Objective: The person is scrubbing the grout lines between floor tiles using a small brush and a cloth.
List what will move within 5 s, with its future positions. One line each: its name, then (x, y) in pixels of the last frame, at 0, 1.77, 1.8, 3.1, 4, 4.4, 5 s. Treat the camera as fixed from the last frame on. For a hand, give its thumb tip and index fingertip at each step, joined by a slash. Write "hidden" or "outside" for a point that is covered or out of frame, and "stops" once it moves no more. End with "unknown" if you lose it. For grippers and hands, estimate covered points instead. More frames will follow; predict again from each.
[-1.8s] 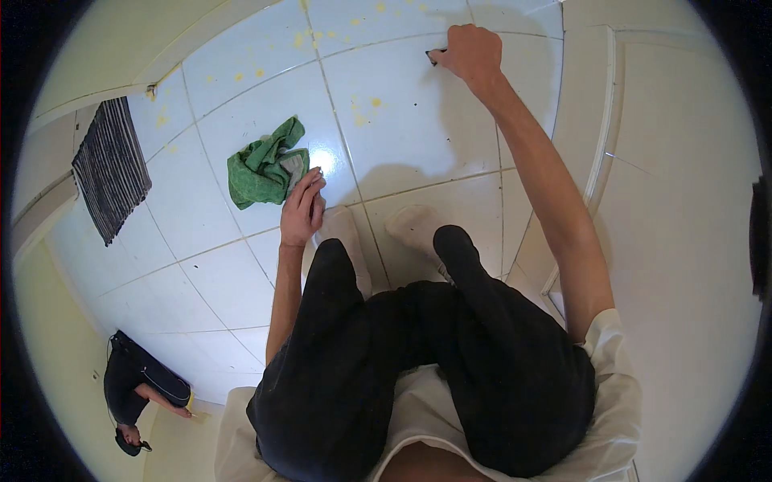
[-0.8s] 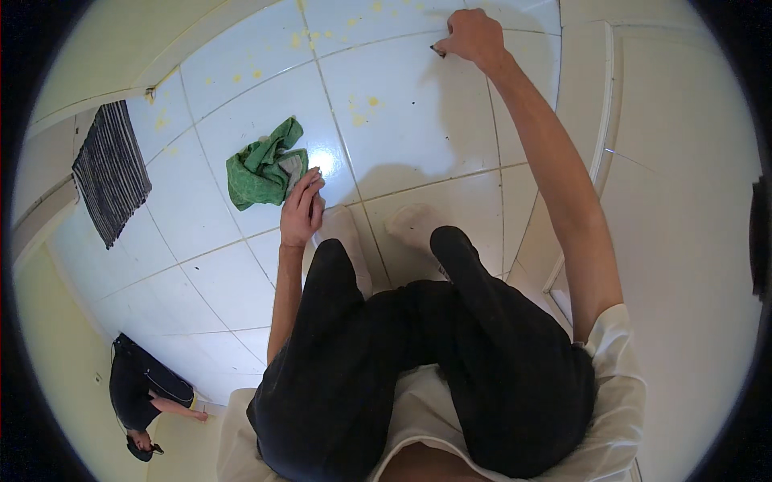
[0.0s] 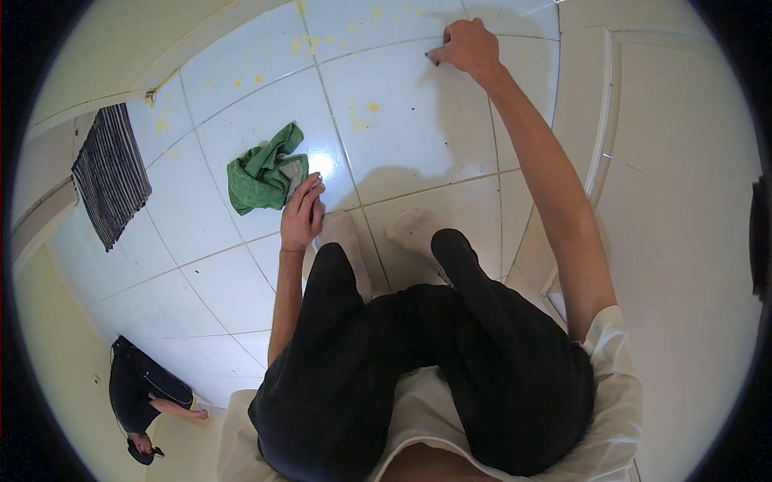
small brush-like scraper with dark handle: (438, 53) (447, 83) (447, 83) (449, 69) (387, 75) (368, 84) (380, 85)
left hand: (317, 203)/(321, 190) (317, 201)/(321, 188) (317, 201)/(321, 188) (311, 203)/(316, 191) (239, 220)/(234, 213) stops
right hand: (439, 51)/(455, 40) (447, 74)/(453, 63) (448, 75)/(454, 65) (435, 80)/(454, 70) (398, 84)/(410, 79) (379, 91)/(396, 85) (372, 87)/(403, 79)

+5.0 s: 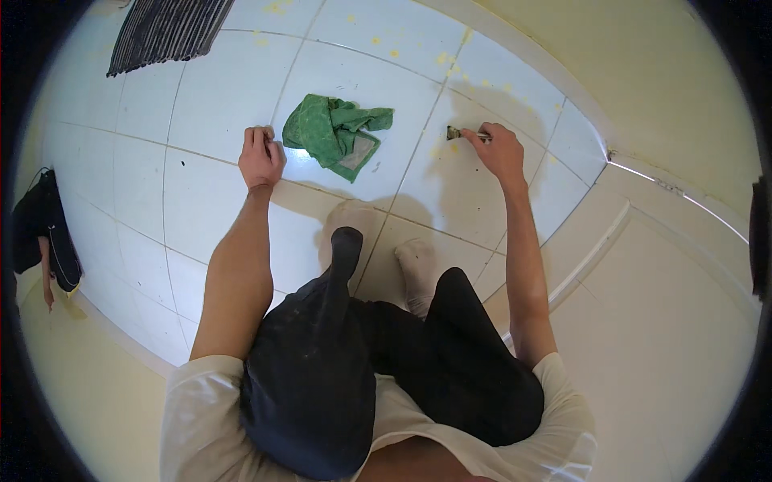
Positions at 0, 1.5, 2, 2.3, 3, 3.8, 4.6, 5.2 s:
small brush-like scraper with dark handle: (467, 134) (456, 120) (456, 122) (463, 120) (463, 120) (470, 115) stops
right hand: (463, 132)/(483, 142) (455, 112)/(461, 115) (451, 116)/(461, 118) (455, 112)/(466, 116) stops

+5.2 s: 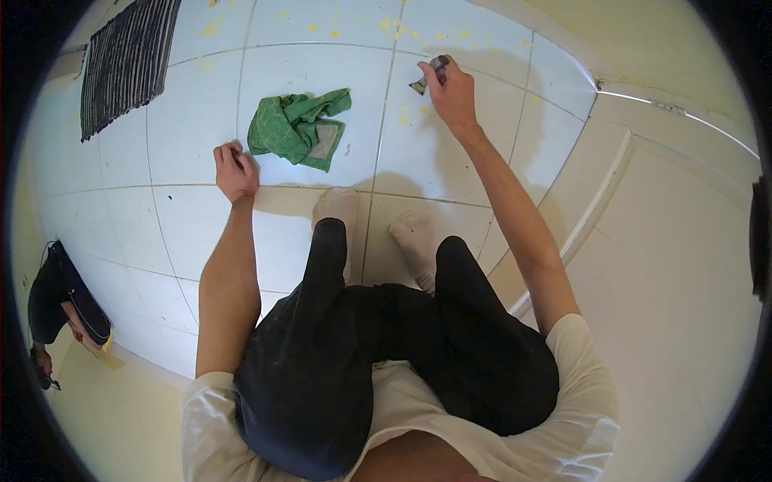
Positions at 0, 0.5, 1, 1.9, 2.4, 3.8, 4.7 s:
small brush-like scraper with dark handle: (431, 74) (426, 73) (425, 74) (429, 78) (416, 91) (426, 97) (414, 93)
right hand: (416, 69)/(430, 74) (410, 69)/(425, 74) (409, 75)/(423, 74) (411, 79)/(428, 81) (404, 84)/(418, 90) (424, 95)/(435, 89) (410, 100)/(422, 87)

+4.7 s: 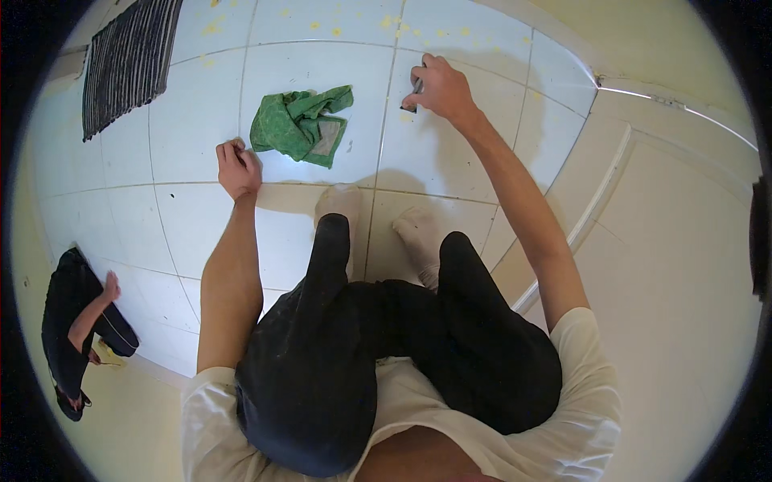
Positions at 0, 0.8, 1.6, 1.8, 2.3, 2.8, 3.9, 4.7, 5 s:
small brush-like scraper with dark handle: (415, 90) (417, 94) (424, 88) (424, 90) (413, 108) (429, 145) (414, 118) (419, 138) (418, 138)
right hand: (411, 98)/(423, 84) (404, 107)/(424, 91) (404, 105)/(423, 92) (403, 106)/(422, 91) (414, 102)/(422, 97) (431, 160)/(437, 163) (413, 134)/(430, 130) (425, 149)/(445, 154) (423, 142)/(436, 144)

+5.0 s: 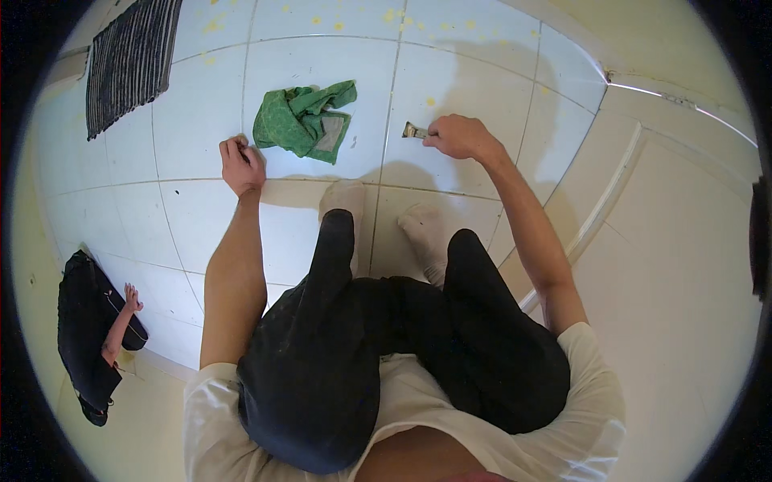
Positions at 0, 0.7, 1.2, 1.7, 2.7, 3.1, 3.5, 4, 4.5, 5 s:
small brush-like scraper with dark handle: (422, 133) (427, 108) (418, 93) (421, 91) (422, 107) (418, 110) (415, 113) (423, 106) (431, 112) (437, 101)
right hand: (427, 137)/(441, 139) (433, 114)/(439, 108) (415, 98)/(426, 91) (414, 100)/(423, 96) (422, 103)/(426, 94) (418, 103)/(424, 96) (415, 105)/(423, 96) (421, 115)/(430, 98) (428, 115)/(441, 100) (434, 106)/(449, 99)

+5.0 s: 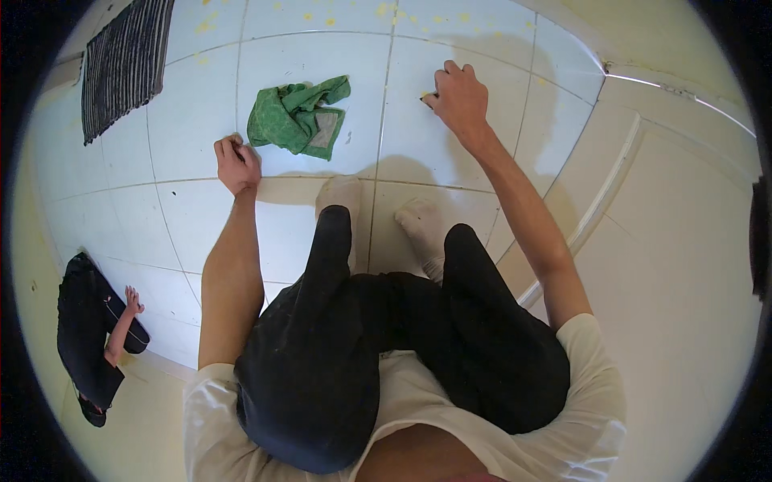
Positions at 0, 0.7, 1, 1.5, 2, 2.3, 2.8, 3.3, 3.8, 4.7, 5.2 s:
small brush-like scraper with dark handle: (433, 95) (430, 102) (431, 96) (431, 104) (430, 114) (466, 91) (455, 88) (448, 91) (441, 103) stops
right hand: (430, 100)/(445, 92) (426, 102)/(442, 96) (427, 101)/(443, 95) (429, 109)/(443, 103) (425, 119)/(441, 108) (457, 101)/(477, 91) (445, 98)/(459, 87) (442, 98)/(458, 87) stops

